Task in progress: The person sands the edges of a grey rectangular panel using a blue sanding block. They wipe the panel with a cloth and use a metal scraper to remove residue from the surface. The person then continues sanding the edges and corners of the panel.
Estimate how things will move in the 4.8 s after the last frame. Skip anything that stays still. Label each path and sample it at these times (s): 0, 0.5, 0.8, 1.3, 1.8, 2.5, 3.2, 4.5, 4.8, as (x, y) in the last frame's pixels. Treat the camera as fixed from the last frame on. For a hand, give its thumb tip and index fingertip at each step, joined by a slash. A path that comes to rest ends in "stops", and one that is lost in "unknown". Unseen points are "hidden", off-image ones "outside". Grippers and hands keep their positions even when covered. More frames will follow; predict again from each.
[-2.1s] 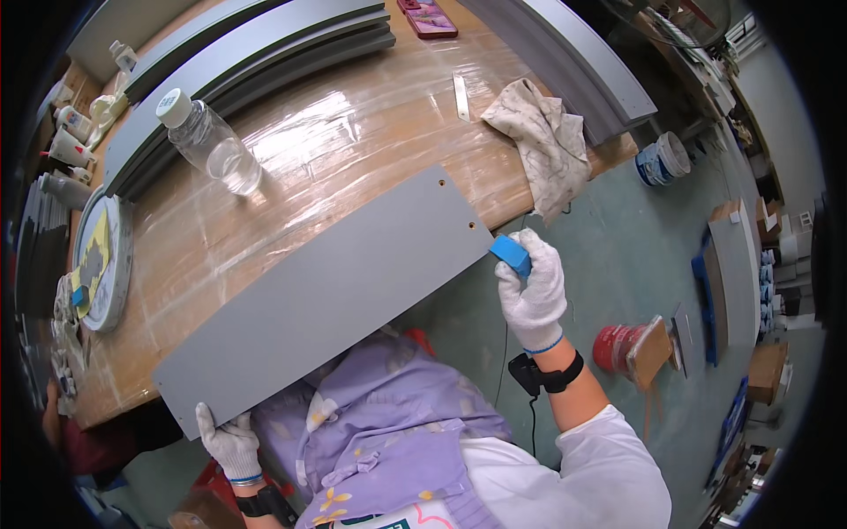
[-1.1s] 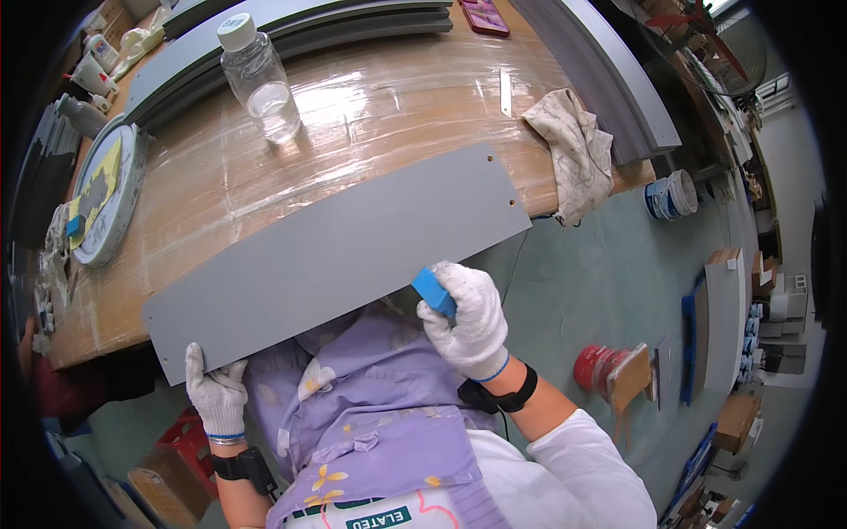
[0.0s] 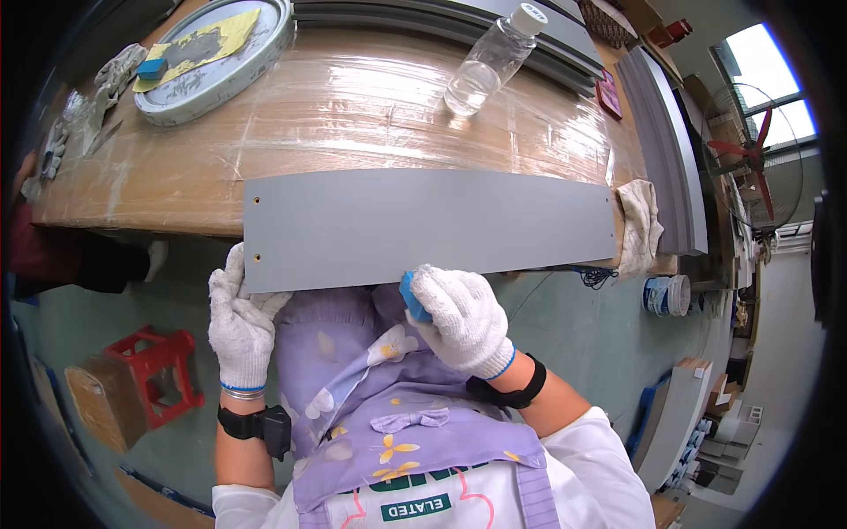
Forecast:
grey rectangular panel: (443, 225) (461, 218) (459, 209) (462, 207) (468, 204) (444, 218) (444, 218) (482, 204) (495, 195)
blue sanding block: (413, 296) (317, 308) (371, 299) (291, 308) (252, 318) (489, 178) (628, 219) (219, 64) (219, 64)
left hand: (212, 277)/(241, 246) (211, 269)/(260, 246) (203, 268)/(260, 245) (203, 269)/(270, 251) (203, 271)/(269, 252) (209, 230)/(181, 193) (187, 242)/(164, 194) (274, 279)/(282, 233) (291, 330)/(300, 259)
right hand: (422, 315)/(416, 279) (353, 324)/(318, 292) (401, 316)/(373, 284) (329, 321)/(288, 288) (293, 324)/(243, 294) (508, 170)/(493, 159) (637, 222)/(634, 218) (475, 336)/(449, 322) (513, 274)/(487, 244)

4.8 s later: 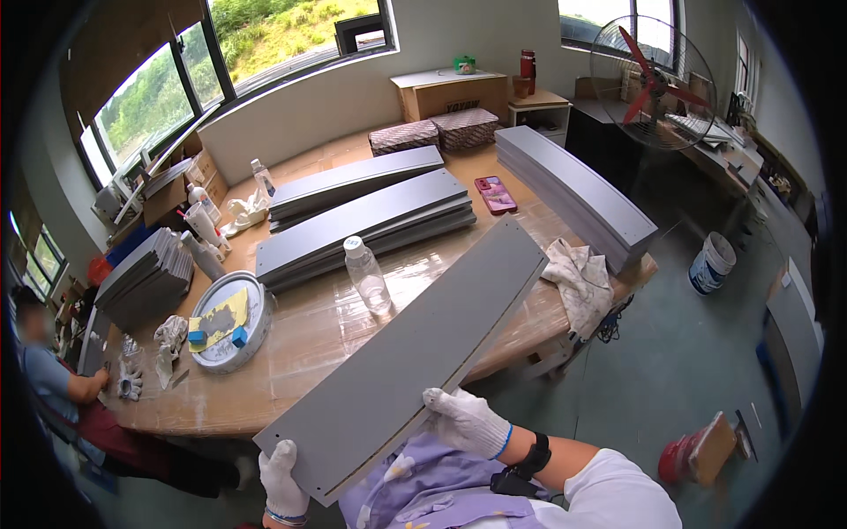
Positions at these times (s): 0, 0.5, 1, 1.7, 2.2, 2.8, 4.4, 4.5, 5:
grey rectangular panel: (417, 350) (480, 240) (569, 187) (578, 166) stops
grey rectangular panel: (360, 216) (360, 216) (360, 216) (360, 216) (360, 216) (355, 221) (315, 257) (379, 336) (437, 371)
left hand: (291, 445)/(299, 422) (482, 341)/(478, 325) (530, 309)/(513, 286) (313, 343)/(303, 328) (294, 346)/(282, 332) (266, 278)/(258, 283) (131, 292)/(144, 274) (185, 373)/(193, 354) (287, 429)/(295, 417)
right hand: (429, 394)/(412, 385) (583, 341)/(536, 298) (648, 243)/(641, 232) (645, 204)/(643, 200) (650, 205)/(646, 204) (517, 195)/(517, 198) (521, 210)/(516, 211) (554, 265)/(550, 266) (570, 276)/(570, 245)

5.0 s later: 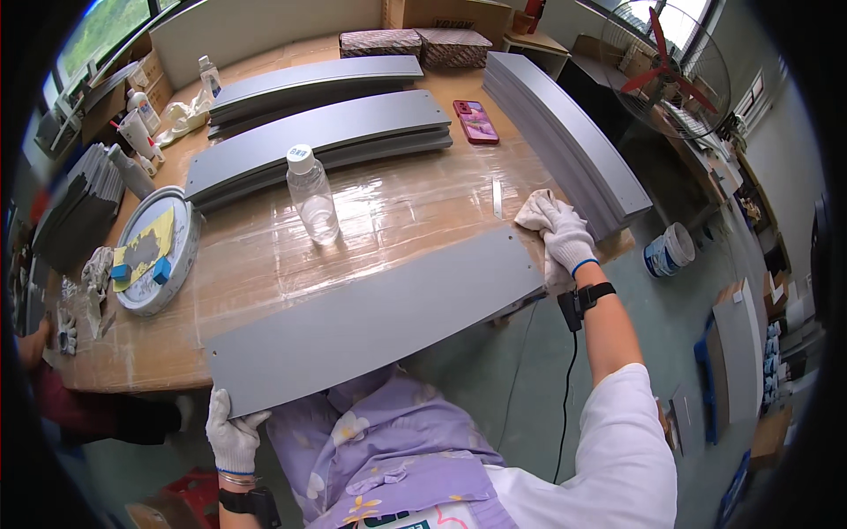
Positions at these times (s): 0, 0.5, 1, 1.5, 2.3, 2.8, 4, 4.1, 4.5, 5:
grey rectangular panel: (384, 317) (370, 323) (340, 335) (332, 333) (379, 321) (376, 325) (384, 322) stops
stained white cloth: (540, 222) (431, 264) (407, 294) (310, 416) (279, 283) stops
metal scraper blade: (496, 198) (496, 198) hidden hidden (498, 190) (480, 222) (465, 259) stops
left hand: (217, 390)/(225, 372) (232, 385)/(244, 374) (216, 391)/(253, 375) (212, 400)/(240, 384) stops
right hand: (543, 231)/(547, 197) (408, 293)/(429, 241) (358, 302)/(365, 253) (285, 420)/(242, 408) (500, 208)/(508, 202) (489, 231)/(488, 221) (467, 272)/(471, 249) stops

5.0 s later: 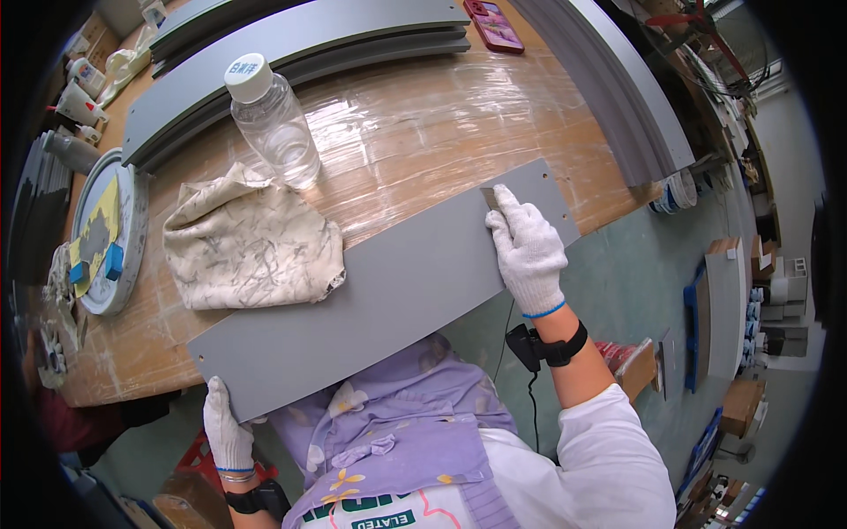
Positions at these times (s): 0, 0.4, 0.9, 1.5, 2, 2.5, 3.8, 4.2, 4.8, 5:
grey rectangular panel: (393, 287) (393, 288) (392, 288) (391, 286) (382, 292) (402, 277) (341, 325) (306, 347) (282, 341) (323, 328)
metal scraper blade: (491, 200) (489, 200) (488, 201) (484, 201) (507, 164) (551, 177) hidden hidden hidden hidden
left hand: (211, 378)/(231, 373) (211, 377)/(230, 373) (210, 377)/(229, 373) (210, 377)/(230, 372) (210, 376)/(231, 373) (206, 373)/(226, 368) (215, 394)/(247, 378) (228, 395)/(249, 379) (225, 391)/(246, 382) (222, 391)/(243, 379)
right hand: (494, 216)/(504, 187) (497, 217)/(502, 189) (495, 222)/(494, 194) (496, 221)/(493, 193) (525, 160)/(514, 157) (561, 181)/(559, 176) (285, 377)/(257, 371) (323, 397)/(264, 367) (289, 359)/(267, 355) (441, 99)/(461, 99)

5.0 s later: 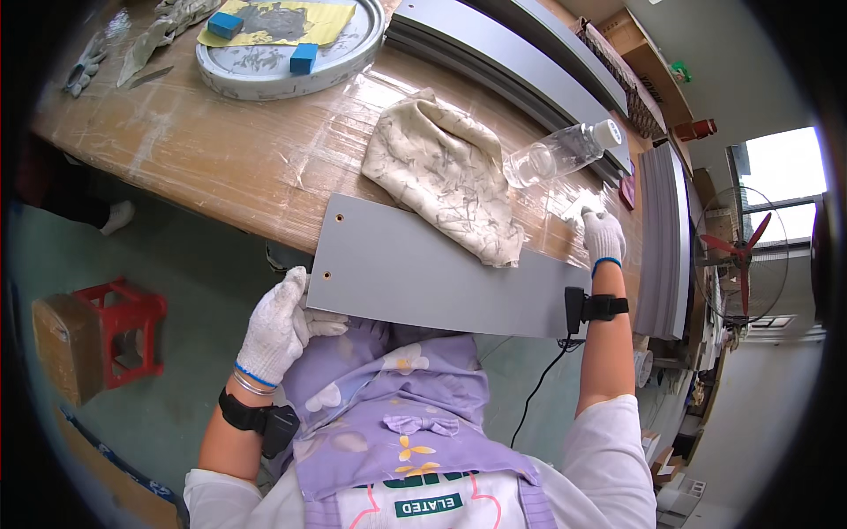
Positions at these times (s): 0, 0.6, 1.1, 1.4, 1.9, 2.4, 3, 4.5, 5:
grey rectangular panel: (470, 288) (446, 284) (434, 284) (442, 275) (434, 270) (439, 264) (439, 264) (359, 215) (366, 212)
small sandpaper piece: hidden hidden (468, 266) (327, 293) (318, 294) (318, 296) (318, 296) (326, 300) (330, 302)
right hand: (585, 205)/(589, 213) (576, 201)/(583, 203) (475, 263)/(456, 248) (354, 287)/(316, 277) (341, 287)/(306, 278) (338, 287)/(309, 279) (338, 286)/(307, 284) (343, 287)/(321, 287) (348, 293)/(327, 290)

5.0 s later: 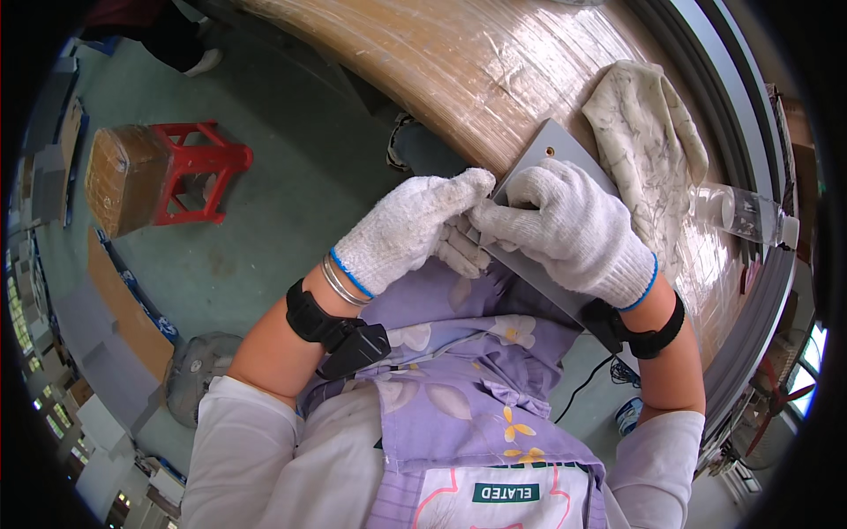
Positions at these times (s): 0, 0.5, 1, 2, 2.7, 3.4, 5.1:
grey rectangular panel: (576, 159) (580, 161) (581, 164) (578, 168) (606, 285) (606, 285) (573, 292)
small sandpaper piece: (486, 238) (475, 238) (478, 238) (503, 255) (579, 236) hidden (493, 246)
left hand: (463, 172)/(490, 210) (501, 168)/(497, 221) (518, 165)/(488, 229) (510, 177)/(485, 219) (519, 316)/(497, 326) (370, 176)/(366, 160) (482, 218)/(484, 225)
right hand: (511, 237)/(489, 223) (515, 241)/(497, 230) (513, 242)/(491, 237) (535, 257)/(506, 240) (596, 242)/(589, 216) (715, 273)/(704, 261) (530, 251)/(511, 233)

